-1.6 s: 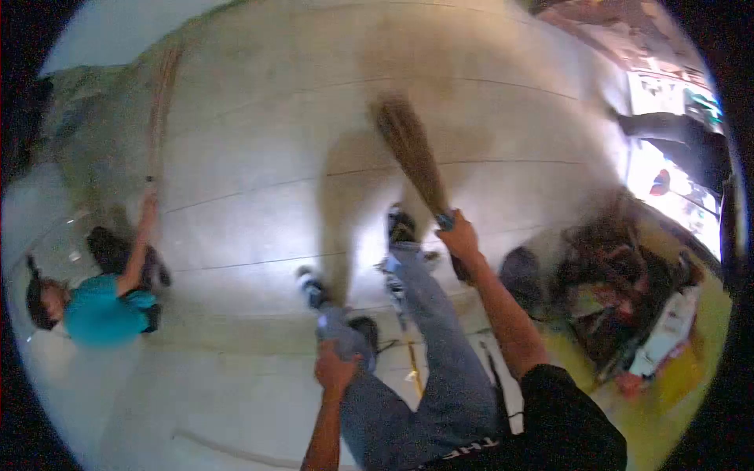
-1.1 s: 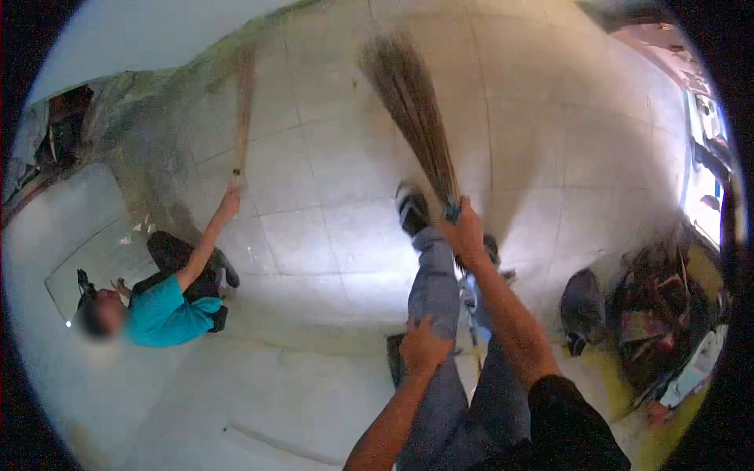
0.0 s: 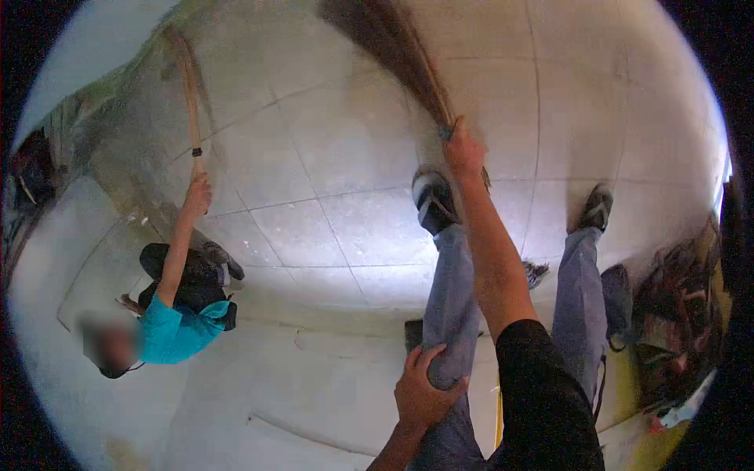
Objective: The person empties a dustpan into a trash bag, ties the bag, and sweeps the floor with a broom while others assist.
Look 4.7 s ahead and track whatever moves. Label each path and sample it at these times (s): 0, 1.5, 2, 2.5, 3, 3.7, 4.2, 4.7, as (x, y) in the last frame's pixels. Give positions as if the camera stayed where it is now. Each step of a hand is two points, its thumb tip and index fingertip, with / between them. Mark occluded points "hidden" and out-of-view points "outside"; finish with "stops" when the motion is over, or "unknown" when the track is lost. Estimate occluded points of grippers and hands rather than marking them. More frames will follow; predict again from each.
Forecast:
brown stick broom with blue binding: (415, 71) (635, 121) (576, 31) (622, 10) (693, 133) (691, 135) (645, 111) (689, 150)
left hand: (464, 373)/(440, 346) (518, 366)/(494, 341) (585, 354)/(573, 326) (603, 330)/(588, 299) (612, 336)/(599, 310) (608, 336)/(597, 311) (614, 332)/(600, 307) (619, 330)/(610, 306)
right hand: (447, 137)/(459, 120) (624, 175)/(632, 173) (601, 126)/(607, 116) (646, 69)/(649, 69) (692, 179)/(695, 178) (691, 171)/(689, 174) (658, 166)/(662, 156) (688, 189)/(691, 192)

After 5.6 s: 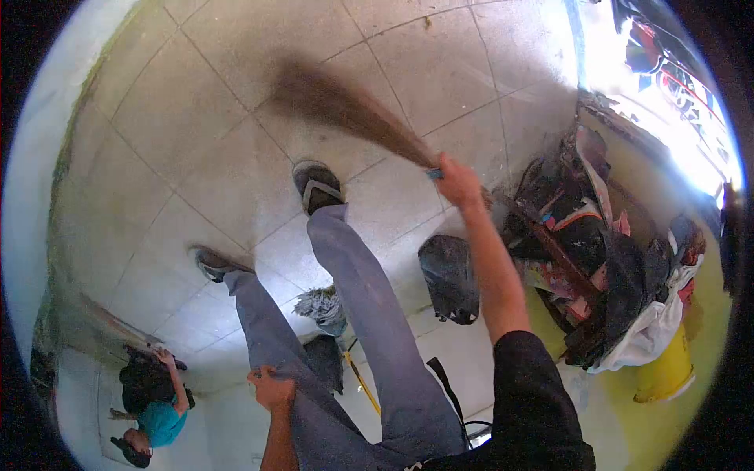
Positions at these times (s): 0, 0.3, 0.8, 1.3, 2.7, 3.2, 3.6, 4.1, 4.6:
brown stick broom with blue binding: (383, 132) (485, 103) (326, 206) (250, 195) (507, 71) (558, 61) (559, 26) (602, 75) (651, 120)
left hand: (286, 380)/(271, 369) (286, 390)/(263, 375) (348, 355)/(339, 334) (322, 285)/(329, 270) (499, 283)/(472, 287) (527, 275)/(504, 275) (525, 285)/(504, 284) (518, 303)/(494, 299) (477, 349)/(430, 353)
right hand: (435, 171)/(442, 158) (498, 164)/(507, 159) (337, 273)/(357, 256) (306, 239)/(316, 216) (540, 118)/(543, 109) (569, 107)/(573, 104) (564, 59)/(567, 64) (601, 102)/(601, 111) (647, 115)/(631, 118)

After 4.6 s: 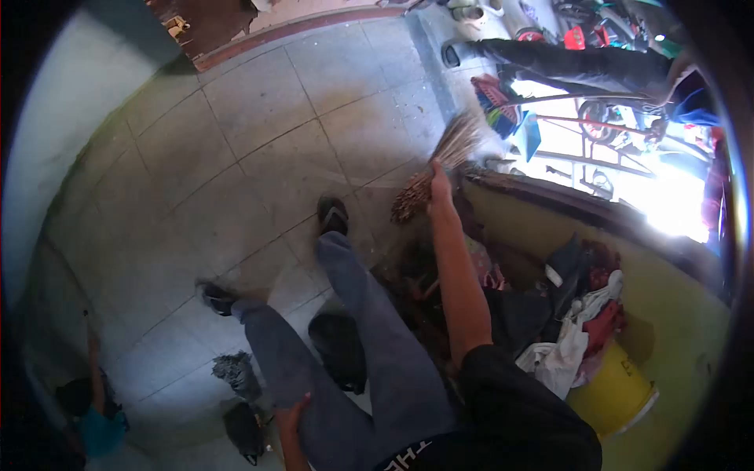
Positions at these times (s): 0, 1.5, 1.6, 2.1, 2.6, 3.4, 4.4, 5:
brown stick broom with blue binding: (445, 155) (241, 311) (242, 314) (227, 325) (173, 358) (236, 316) (141, 291) (185, 268)
left hand: (307, 395)/(274, 397) (273, 390)/(250, 392) (275, 392)/(250, 392) (265, 400)/(241, 399) (270, 410)/(255, 406) (244, 411)/(206, 402) (158, 293)/(144, 301) (207, 277)/(189, 284)
right hand: (435, 153)/(419, 165) (251, 351)/(258, 316) (251, 349)/(257, 315) (234, 357)/(242, 326) (179, 389)/(193, 373) (247, 353)/(249, 338) (159, 313)/(164, 305) (206, 295)/(212, 285)

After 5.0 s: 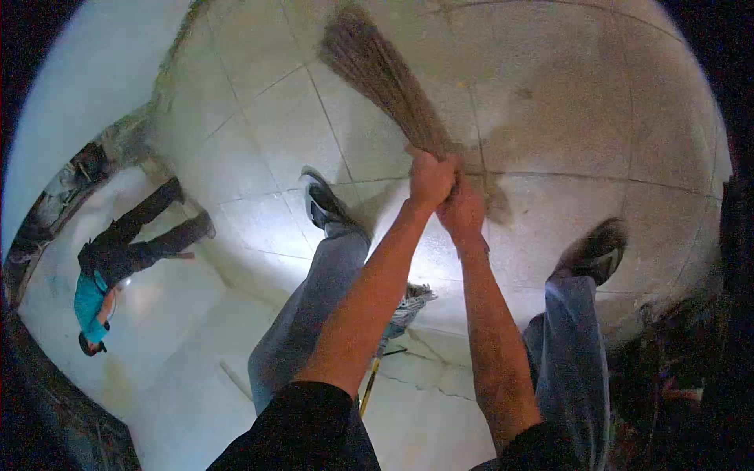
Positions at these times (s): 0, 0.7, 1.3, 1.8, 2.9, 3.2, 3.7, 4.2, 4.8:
brown stick broom with blue binding: (412, 115) (639, 137) (228, 180) (453, 138) (617, 192) (678, 320) (251, 192) (649, 300) (603, 416)
left hand: (452, 153)/(404, 148) (638, 201)/(612, 153) (261, 211)/(239, 215) (512, 253)/(493, 220) (615, 251)/(607, 196) (663, 362)/(648, 302) (304, 233)/(255, 191) (630, 363)/(628, 323) outside
right hand: (434, 185)/(453, 171) (612, 214)/(613, 207) (278, 254)/(294, 232) (483, 271)/(511, 250) (608, 308)/(619, 303) (617, 397)/(638, 384) (294, 271)/(317, 252) (606, 368)/(623, 360) (529, 463)/(560, 456)

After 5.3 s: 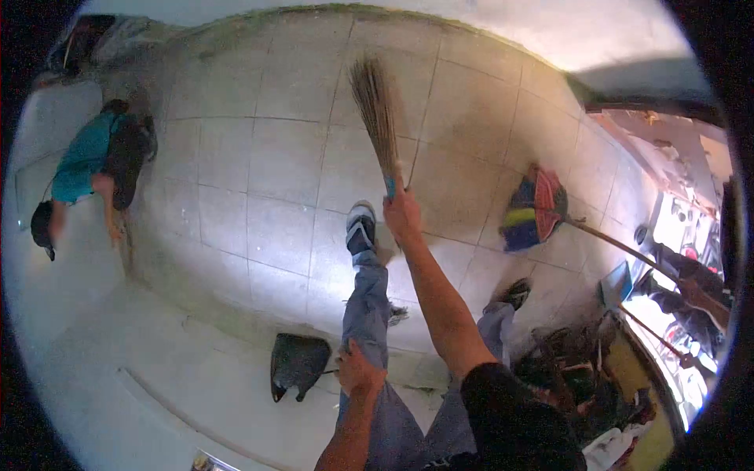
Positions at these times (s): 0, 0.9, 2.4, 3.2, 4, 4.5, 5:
brown stick broom with blue binding: (385, 147) (499, 234) (353, 218) (395, 194) (450, 76) (504, 148) (523, 102)
left hand: (382, 365)/(348, 335) (378, 362)/(346, 338) (365, 356)/(335, 335) (363, 338)/(332, 321) (361, 274)/(337, 236) (363, 277)/(343, 242) (367, 280)/(348, 249)
right hand: (387, 195)/(402, 167) (503, 285)/(508, 254) (388, 253)/(378, 225) (435, 245)/(436, 221) (468, 121)/(466, 92) (488, 184)/(511, 166) (506, 120)/(531, 112)

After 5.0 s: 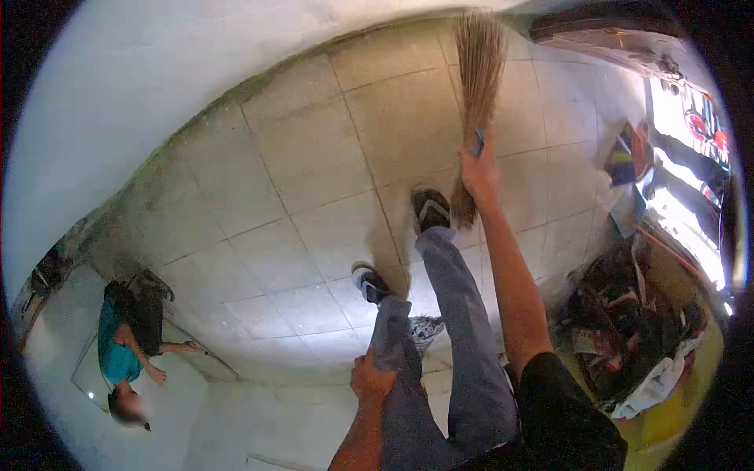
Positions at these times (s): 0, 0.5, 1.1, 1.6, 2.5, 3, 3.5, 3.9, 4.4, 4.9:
brown stick broom with blue binding: (476, 112) (524, 174) (424, 146) (551, 197) (536, 219) (439, 338) outside (44, 349) (81, 361) (99, 354)
left hand: (397, 368)/(370, 347) (400, 366)/(374, 345) (398, 363)/(373, 340) (407, 368)/(381, 346) (411, 378)/(387, 363) (386, 441)/(379, 432) (365, 428)/(360, 420) (208, 388)/(222, 379) (136, 394)/(140, 387) (124, 404)/(133, 398)
right hand: (464, 149)/(491, 119) (514, 211)/(535, 187) (446, 202)/(454, 163) (546, 244)/(563, 220) (535, 262)/(546, 237) (491, 377)/(493, 359) outside (56, 391)/(41, 352) (74, 360)/(74, 354) (97, 355)/(96, 346)

